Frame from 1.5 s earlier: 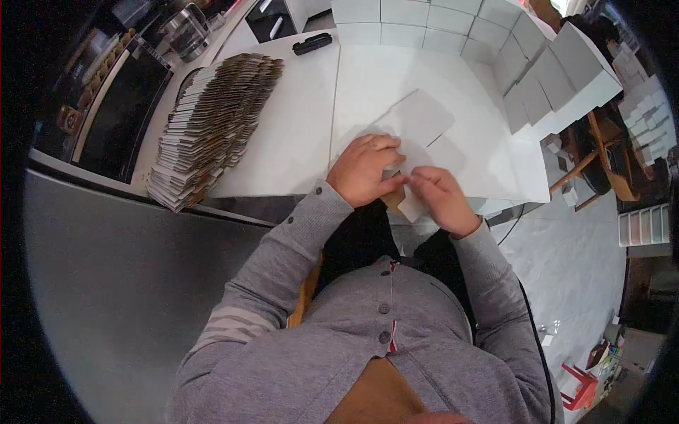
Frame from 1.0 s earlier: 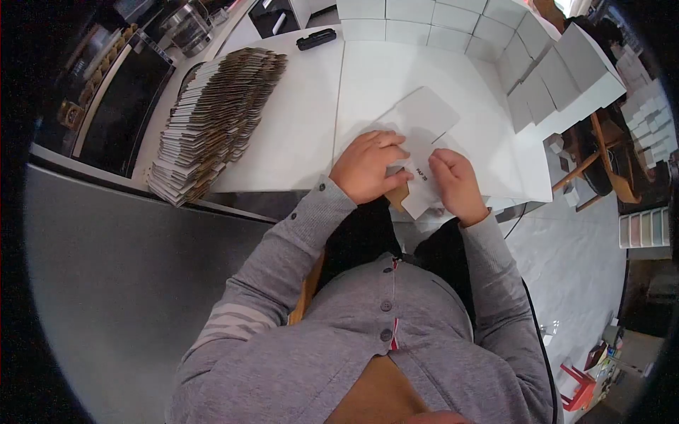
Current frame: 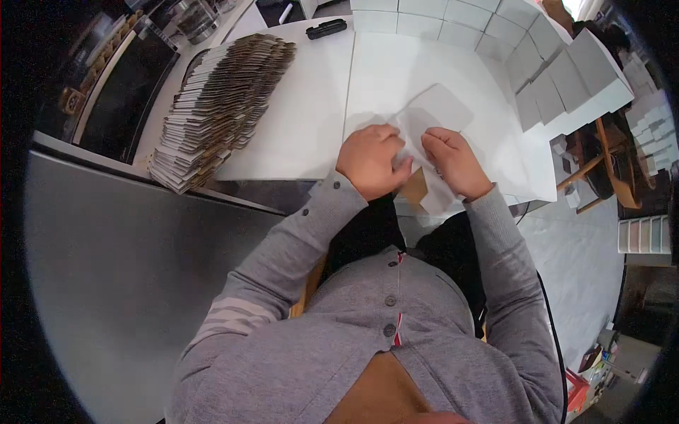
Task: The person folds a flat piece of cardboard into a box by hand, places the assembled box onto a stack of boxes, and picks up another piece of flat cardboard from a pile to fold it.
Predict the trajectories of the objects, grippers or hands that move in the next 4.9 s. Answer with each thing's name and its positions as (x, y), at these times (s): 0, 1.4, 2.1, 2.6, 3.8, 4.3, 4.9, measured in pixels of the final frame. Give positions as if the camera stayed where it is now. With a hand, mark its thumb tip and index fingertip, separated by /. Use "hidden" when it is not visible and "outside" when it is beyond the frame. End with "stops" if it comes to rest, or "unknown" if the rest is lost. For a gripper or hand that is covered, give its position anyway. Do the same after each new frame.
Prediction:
white cardboard box: (429, 154) (433, 162) (433, 168) (442, 160) (436, 154) stops
left hand: (405, 156)/(399, 143) (412, 171)/(412, 158) (412, 170)/(413, 157) (411, 171)/(413, 157) (417, 169)/(417, 155) stops
right hand: (427, 137)/(430, 155) (407, 110)/(409, 125) (407, 111)/(406, 125) (403, 112)/(401, 127) (429, 102)/(428, 112) (429, 100)/(428, 113) (423, 104)/(423, 117)

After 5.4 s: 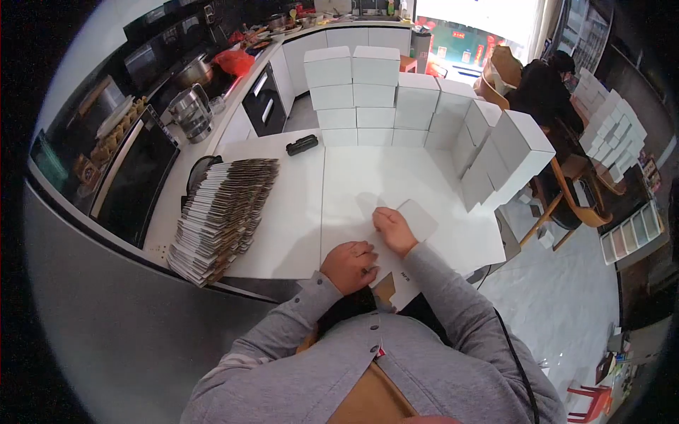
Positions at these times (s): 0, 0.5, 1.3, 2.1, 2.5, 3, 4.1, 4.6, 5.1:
white cardboard box: (390, 254) (390, 255) (392, 260) (391, 263) (398, 253) (405, 251) (390, 265) (396, 277) (400, 296)
left hand: (376, 268)/(373, 259) (375, 268)/(373, 260) (374, 268)/(375, 257) (374, 265)/(374, 257) (373, 268)/(374, 256) (384, 259)/(374, 227) (354, 275)/(369, 264) (374, 283)/(368, 238) (383, 296)/(391, 272)
right hand: (373, 219)/(375, 230) (375, 218)/(376, 229) (372, 223)/(374, 233) (369, 224)/(369, 234) (401, 208)/(396, 216) (443, 275)/(448, 264) (414, 268)/(424, 226) (414, 279)/(415, 236) (416, 294)/(412, 264)

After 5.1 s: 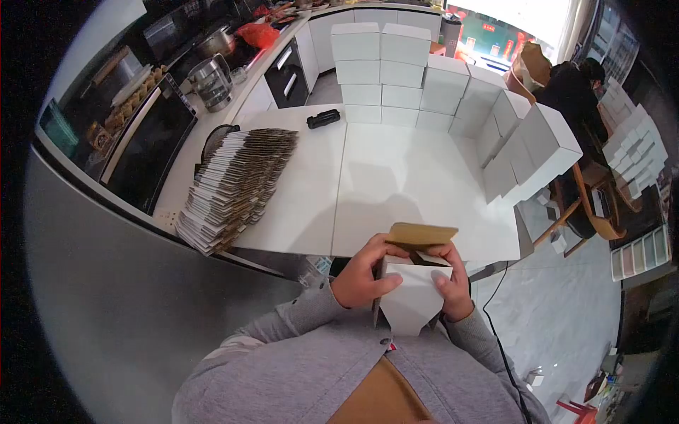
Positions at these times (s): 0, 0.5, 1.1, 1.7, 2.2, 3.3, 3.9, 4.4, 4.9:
left hand: (394, 281)/(405, 256) (392, 276)/(388, 235) (393, 268)/(405, 242) (396, 267)/(410, 242) (394, 263)/(407, 250) (407, 280)/(411, 248) (408, 282)/(411, 238) (408, 271)/(411, 241) (406, 265)/(412, 243)
right hand: (428, 283)/(427, 250) (429, 273)/(429, 246) (438, 270)/(427, 252) (445, 263)/(429, 254) (434, 264)/(429, 258) (426, 261)/(422, 248) stops

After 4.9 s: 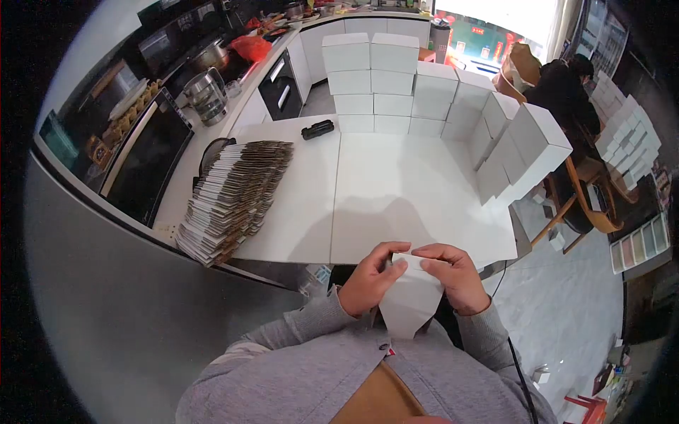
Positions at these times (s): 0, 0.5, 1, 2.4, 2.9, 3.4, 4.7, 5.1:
white cardboard box: (412, 289) (411, 289) (409, 291) (402, 272) (399, 256) (391, 242) stops
left hand: (404, 268)/(408, 247) (402, 266)/(409, 243) (398, 268)/(408, 249) (383, 247)/(386, 231) (376, 246)/(382, 217) (376, 231)/(384, 210) (369, 227)/(373, 212) (373, 231)/(377, 211)
right hand: (425, 264)/(418, 257) (426, 262)/(419, 254) (422, 266)/(413, 259) (427, 267)/(428, 231) (428, 233)/(419, 222) (402, 236)/(400, 216) (406, 240)/(408, 220) (407, 236)/(412, 208)

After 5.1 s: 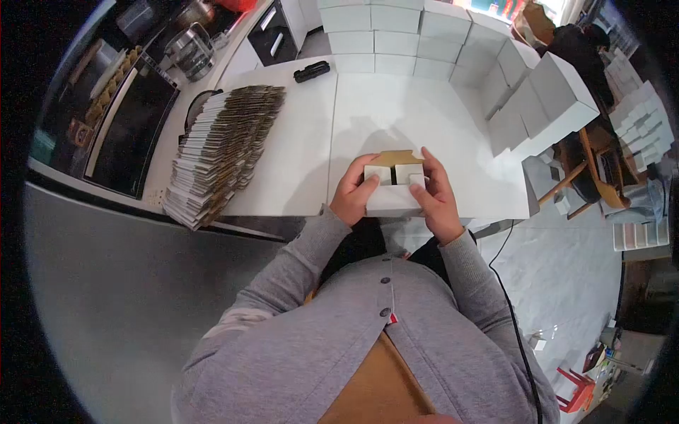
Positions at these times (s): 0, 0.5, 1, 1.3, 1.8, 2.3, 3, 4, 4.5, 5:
left hand: (374, 180)/(378, 156) (375, 184)/(384, 172) (378, 185)/(383, 171) stops
right hand: (414, 186)/(419, 154) (407, 193)/(409, 174) (409, 184)/(412, 174) (383, 202)/(392, 208) (396, 200)/(404, 207) (416, 198)/(423, 205) (408, 198)/(414, 206) (393, 201)/(399, 207) (386, 202)/(393, 207) (394, 201)/(400, 205)

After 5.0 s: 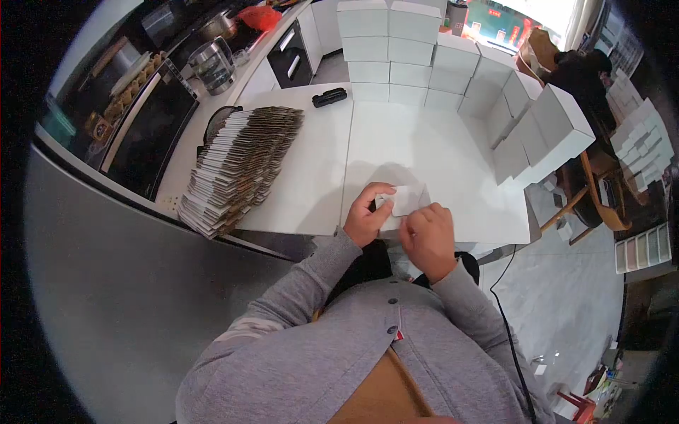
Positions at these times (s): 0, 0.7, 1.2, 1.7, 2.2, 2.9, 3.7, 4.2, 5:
white cardboard box: (402, 206) (402, 206) (418, 202) (401, 215) stops
right hand: (405, 224)/(410, 227) (424, 210)/(429, 206) (427, 199)/(433, 195) (416, 215)/(427, 229) (421, 203)/(430, 218) (418, 209)/(426, 221) (415, 224)/(426, 234) (418, 206)/(428, 219) (415, 215)/(425, 226)

